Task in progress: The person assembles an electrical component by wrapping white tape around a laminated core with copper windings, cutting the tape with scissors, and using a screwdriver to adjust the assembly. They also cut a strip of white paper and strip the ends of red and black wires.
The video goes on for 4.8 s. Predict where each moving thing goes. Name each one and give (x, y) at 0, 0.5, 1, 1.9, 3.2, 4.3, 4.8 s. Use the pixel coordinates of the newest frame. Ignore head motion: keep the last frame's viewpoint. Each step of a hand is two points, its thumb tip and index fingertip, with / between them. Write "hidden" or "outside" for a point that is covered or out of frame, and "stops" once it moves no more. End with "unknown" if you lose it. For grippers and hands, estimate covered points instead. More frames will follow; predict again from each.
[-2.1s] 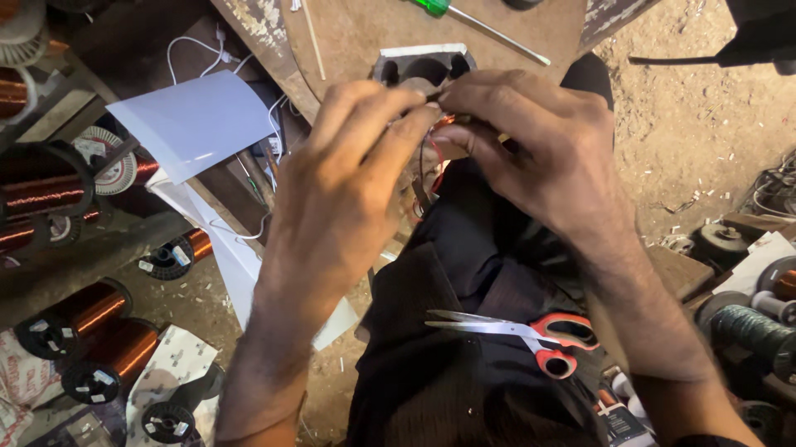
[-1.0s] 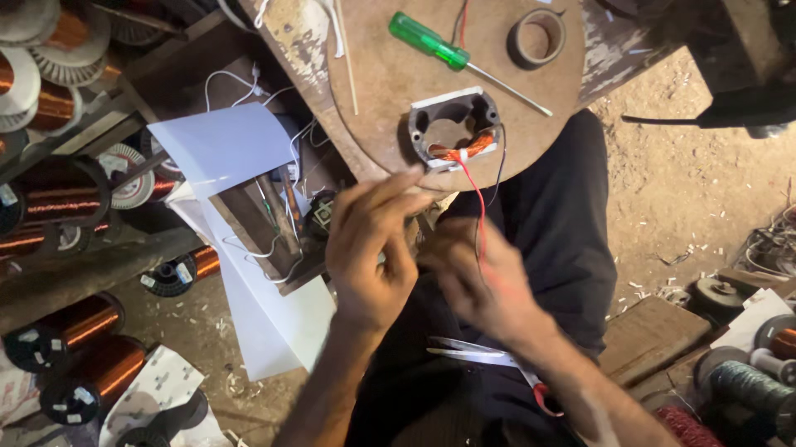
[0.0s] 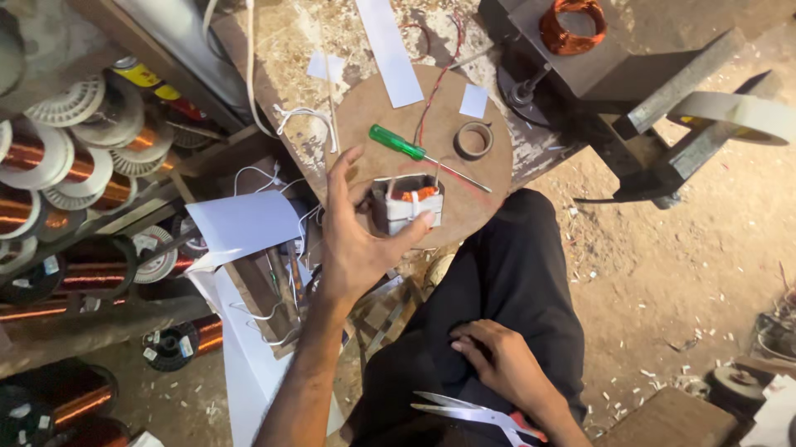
laminated stator core with copper windings and leads: (408, 204) (384, 189) (366, 204) (410, 246) (389, 220) (384, 192) (384, 192)
left hand: (427, 218)/(357, 146) (368, 186)/(379, 165) (333, 204)/(374, 223) (359, 242)/(420, 240) (374, 192)/(367, 181) (452, 331)/(441, 306) (470, 362)/(469, 312)
right hand: (457, 348)/(457, 337) (461, 343)/(460, 331) (466, 340)/(465, 327) (463, 335)/(463, 325) (457, 341)/(457, 330) (507, 324)/(500, 306) (643, 55)/(643, 44)

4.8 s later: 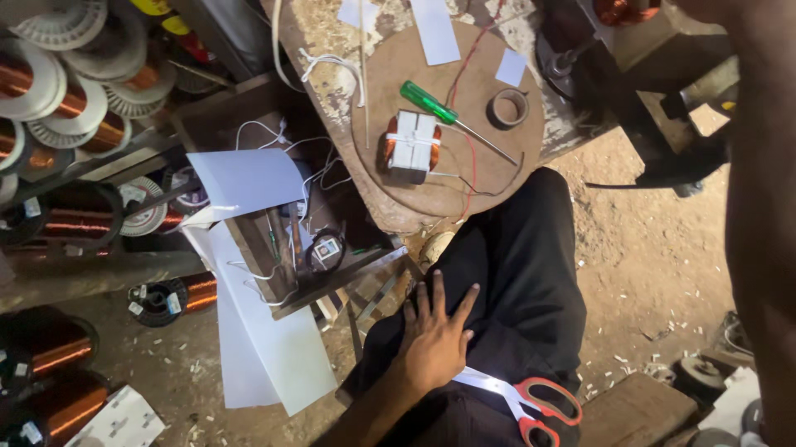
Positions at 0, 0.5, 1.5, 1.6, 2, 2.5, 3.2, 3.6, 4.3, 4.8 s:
copper wire coil: (626, 10) (624, 57) (502, 319) (500, 320) (477, 304) (481, 303) (469, 293) (377, 160) (381, 60) (432, 66)
long white paper strip: (435, 29) (435, 29) (435, 29) (435, 29) (435, 29) (435, 29) (435, 29) (435, 29) (476, 18) (579, 168)
left hand: (469, 335)/(471, 286) (505, 338)/(496, 302) (490, 311)/(498, 284) (485, 305)/(495, 280) (459, 288)/(472, 264) (463, 288)/(491, 265) (459, 280)/(480, 260) (367, 158)/(364, 133) (363, 36)/(348, 26) (553, 212)/(542, 180)
right hand: (668, 34)/(669, 23) (647, 80)/(691, 66) (511, 316)/(522, 289) (508, 322)/(520, 291) (514, 312)/(517, 298) (523, 305)/(510, 323) (517, 310)/(533, 295) (540, 194)/(532, 189) (531, 50)/(542, 46) (571, 256)/(581, 232)

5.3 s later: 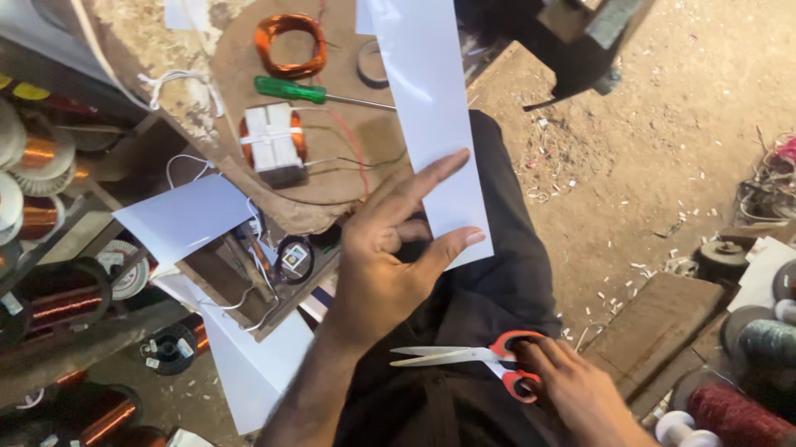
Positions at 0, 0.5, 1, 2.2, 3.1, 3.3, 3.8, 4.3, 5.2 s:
long white paper strip: (433, 124) (484, 135) (517, 144) (515, 141) (514, 153) (513, 155) (522, 165) (531, 171) (512, 196)
red-handled scissors: (488, 355) (542, 342) (543, 327) (545, 322) (549, 327) (549, 323) (551, 313) (547, 309) (552, 318)
left hand: (472, 231)/(461, 160) (528, 245)/(520, 162) (566, 259)/(566, 182) (568, 255)/(558, 179) (568, 264)/(560, 185) (569, 273)/(560, 192) (577, 289)/(568, 208) (588, 294)/(588, 197) (569, 292)/(560, 199)
right hand: (527, 382)/(520, 340) (565, 391)/(551, 341) (529, 399)/(537, 338) (527, 387)/(547, 342) (531, 391)/(551, 347) (529, 388)/(552, 345) (527, 375)/(559, 345) (524, 365)/(557, 347) (525, 377)/(551, 341)

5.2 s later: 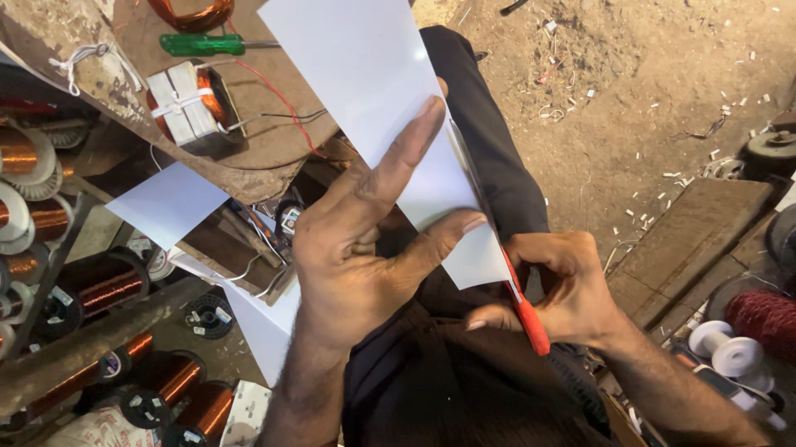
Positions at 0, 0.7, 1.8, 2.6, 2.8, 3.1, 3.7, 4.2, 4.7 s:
copper wire coil: (190, 10) (190, 10) (190, 10) (190, 10) (190, 10) (190, 10) (190, 10) (192, 13) (91, 1)
long white paper strip: (392, 130) (413, 173) (438, 196) (440, 213) (434, 218) (400, 229) (380, 221) (388, 80) outside
red-handled scissors: (505, 258) (500, 268) (499, 262) (501, 266) (497, 263) (518, 228) (463, 298) stops
thin white paper sliver: hidden hidden hidden hidden (460, 131) (481, 191) stops
left hand: (475, 233)/(424, 124) (454, 212)/(389, 107) (479, 251)/(422, 150) (483, 262)/(429, 168) (475, 264)/(421, 163) (422, 245)/(357, 161) (344, 201)/(305, 147) outside outside
right hand: (475, 326)/(505, 283) (479, 339)/(512, 300) (477, 335)/(505, 293) (475, 325)/(503, 291) (475, 322)/(501, 291) (500, 304)/(507, 272) (435, 260)/(426, 224) (391, 162)/(392, 132) outside

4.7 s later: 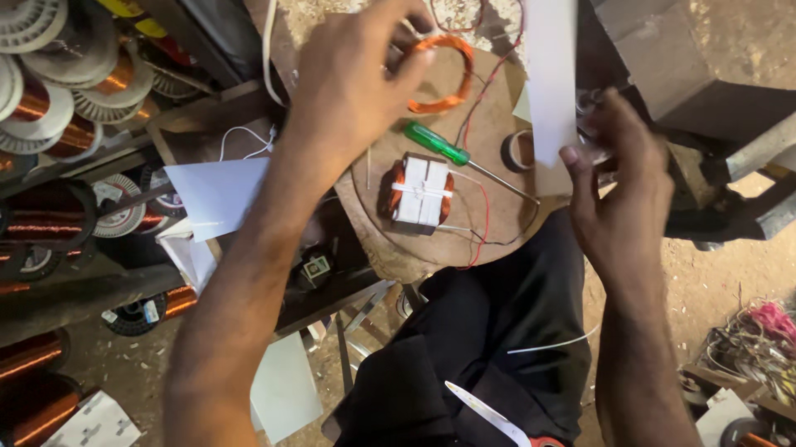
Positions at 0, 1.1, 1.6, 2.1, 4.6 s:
laminated stator core with copper windings and leads: (420, 194) hidden (761, 56) (732, 66) (732, 66)
copper wire coil: (438, 75) (438, 214) (441, 226) stops
long white paper strip: (552, 75) (535, 95) (535, 95) (535, 95) (434, 50)
left hand: (428, 49)/(423, 25) (455, 237)/(418, 198) (436, 283)/(413, 257) (460, 357)/(455, 343) (446, 87)/(446, 61)
right hand: (561, 156)/(600, 103) (669, 76)/(696, 42) (681, 71)/(699, 51) (576, 73)/(571, 30) (583, 23)/(594, 29)

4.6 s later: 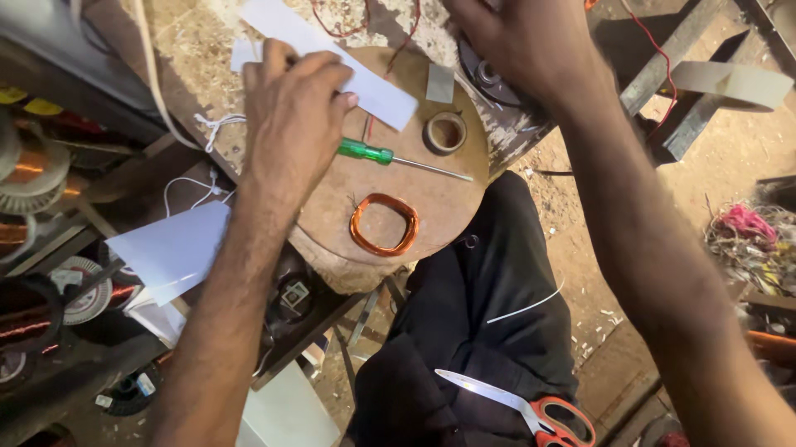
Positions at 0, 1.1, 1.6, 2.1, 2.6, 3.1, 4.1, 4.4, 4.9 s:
long white paper strip: (330, 62) (280, 78) stops
twisted red and black wires: (398, 52) (391, 78) (349, 17) (307, 338) (493, 351) (474, 323) (564, 439) (560, 437) (550, 436)
short white insulating sleeve: hidden hidden hidden hidden (512, 138) (495, 141) (569, 340) (567, 345) (559, 343)
left hand: (355, 93)/(347, 69) (382, 91)/(380, 73) (319, 7)/outside (298, 252)/(299, 251) (478, 355)/(486, 340) (466, 331)/(465, 318) (513, 403)/(520, 390) (510, 403)/(519, 394) (507, 392)/(515, 385)
right hand: (458, 2)/(471, 5) (534, 113)/(524, 80) (502, 120)/(518, 93) (523, 122)/(528, 112) (516, 166)/(514, 136) (474, 154)/(507, 113) (574, 362)/(603, 287) (572, 367)/(601, 293) (564, 365)/(594, 303)

